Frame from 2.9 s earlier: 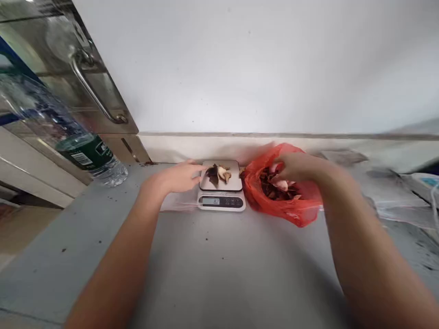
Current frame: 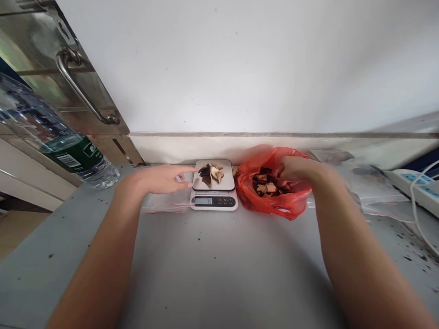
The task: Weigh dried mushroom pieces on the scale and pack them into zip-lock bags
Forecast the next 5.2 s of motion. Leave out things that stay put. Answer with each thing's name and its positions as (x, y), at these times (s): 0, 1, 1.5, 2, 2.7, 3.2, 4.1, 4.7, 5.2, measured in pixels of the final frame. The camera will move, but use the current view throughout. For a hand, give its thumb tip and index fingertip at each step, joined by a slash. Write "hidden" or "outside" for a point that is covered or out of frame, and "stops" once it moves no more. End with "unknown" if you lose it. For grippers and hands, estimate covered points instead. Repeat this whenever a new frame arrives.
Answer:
clear zip-lock bag: hidden hidden hidden hidden (166, 199) (175, 171) (169, 182) (168, 185) (175, 192)
left hand: (196, 184)/(195, 171) (194, 184)/(195, 171) (193, 184)/(194, 171) (193, 186)/(195, 171) (168, 202)/(175, 202) (180, 165)/(175, 162) (185, 189)/(177, 164) (188, 192)/(183, 172) (198, 197)/(193, 173)

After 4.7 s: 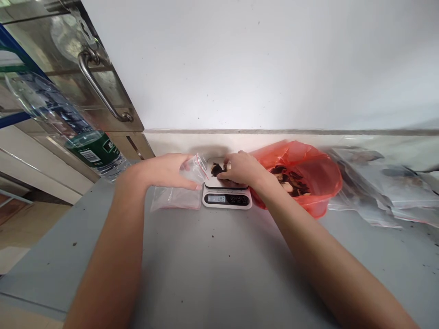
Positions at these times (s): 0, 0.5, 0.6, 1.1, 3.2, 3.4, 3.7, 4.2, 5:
clear zip-lock bag: (182, 181) (189, 188) (190, 188) (190, 188) (192, 188) (194, 186) (198, 182) (237, 172) (245, 159)
bunch of dried mushroom pieces: (224, 169) (233, 165) (235, 163) (233, 166) (226, 160) (221, 165) (192, 194) (230, 196) (271, 180)
left hand: (203, 188)/(197, 168) (213, 194)/(206, 169) (215, 193)/(207, 169) (215, 193)/(205, 168) (218, 192)/(209, 177) unknown
right hand: (225, 179)/(224, 172) (236, 175)/(226, 166) (237, 174)/(229, 166) (234, 174)/(232, 169) (228, 169)/(222, 163) (221, 171)/(212, 166) (231, 153)/(216, 148) (247, 134)/(249, 143) (274, 144)/(275, 132)

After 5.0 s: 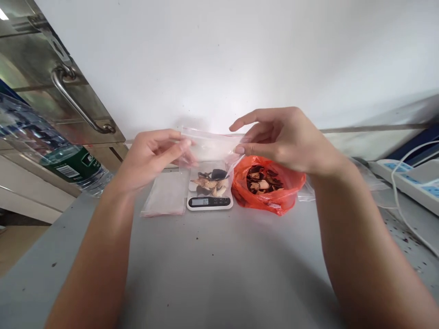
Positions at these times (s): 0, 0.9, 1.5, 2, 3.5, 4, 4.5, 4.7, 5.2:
clear zip-lock bag: (213, 164) (217, 174) (221, 169) (223, 171) (216, 184) (223, 174) (277, 160) (344, 126) (333, 159)
bunch of dried mushroom pieces: (211, 183) (215, 189) (217, 182) (221, 185) (202, 199) (216, 190) (262, 172) (309, 129) (336, 151)
left hand: (199, 149)/(197, 150) (205, 151)/(205, 160) (209, 148)/(210, 161) (213, 150)/(213, 161) (214, 177)/(211, 180) (216, 173)/(213, 171) (257, 158)/(252, 149) (276, 149)/(267, 138) (282, 178)/(271, 184)
right hand: (234, 150)/(234, 140) (233, 161)/(250, 166) (225, 161)/(251, 162) (224, 160)/(243, 162) (213, 145)/(229, 158) (232, 130)/(243, 138) (281, 150)/(266, 152) (341, 131)/(314, 125) (324, 167)/(315, 153)

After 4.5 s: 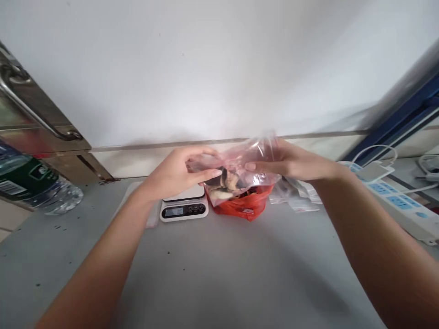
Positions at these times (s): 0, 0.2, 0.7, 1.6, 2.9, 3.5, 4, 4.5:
clear zip-lock bag: (239, 171) (297, 137) (298, 165) stops
bunch of dried mushroom pieces: (226, 183) (271, 139) (300, 157) (298, 162) stops
bunch of dried mushroom pieces: hidden hidden hidden (232, 188) hidden (235, 175) (186, 178) (186, 186)
left hand: (222, 169)/(220, 159) (242, 158)/(235, 147) (251, 186)/(242, 191) (217, 199)/(219, 206) (183, 195)/(192, 190) (172, 197)/(180, 186) (157, 199)/(159, 182) (166, 203)/(173, 184)
right hand: (242, 161)/(232, 162) (297, 141)/(276, 134) (291, 172)/(284, 159) (236, 193)/(242, 188) unknown

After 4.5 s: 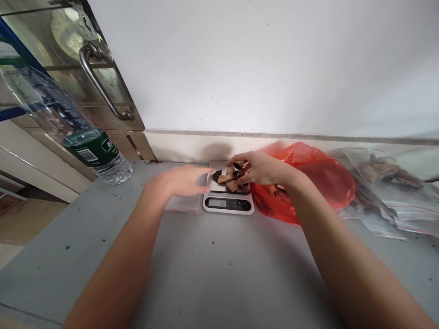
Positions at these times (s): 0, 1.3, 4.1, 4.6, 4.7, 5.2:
left hand: (212, 191)/(215, 172) (210, 188)/(210, 169) (207, 187)/(205, 175) (206, 189)/(206, 176) (201, 194)/(200, 182) (181, 203)/(182, 204)
right hand: (238, 183)/(225, 170) (236, 178)/(229, 168) (307, 179)/(303, 178) (237, 174)/(237, 174) (235, 168)/(237, 171) (246, 165)/(246, 171)

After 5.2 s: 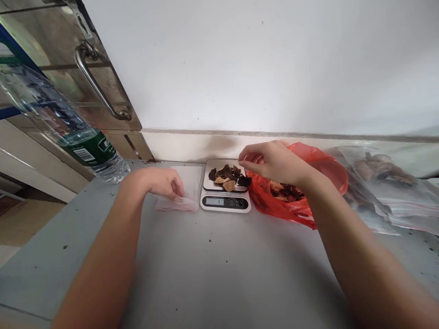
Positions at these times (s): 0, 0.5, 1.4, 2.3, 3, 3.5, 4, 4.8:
clear zip-lock bag: (180, 194) (191, 166) (177, 186) (188, 189) (183, 183) (185, 186) (190, 184) (200, 181)
bunch of dried mushroom pieces: (228, 177) (228, 177) (224, 174) (231, 173) (223, 176) (232, 170) (222, 177) (195, 195)
left hand: (177, 202)/(179, 203) (199, 163)/(192, 155) (198, 193)/(197, 163) (212, 196)/(208, 163) (202, 185)/(198, 155) (204, 189)/(200, 165) unknown
right hand: (242, 164)/(242, 169) (214, 175)/(200, 175) (221, 187)/(224, 168) (232, 166)/(231, 165) (217, 180)/(224, 165) (233, 178)/(224, 172) (212, 158)/(202, 148) (219, 147)/(218, 154)

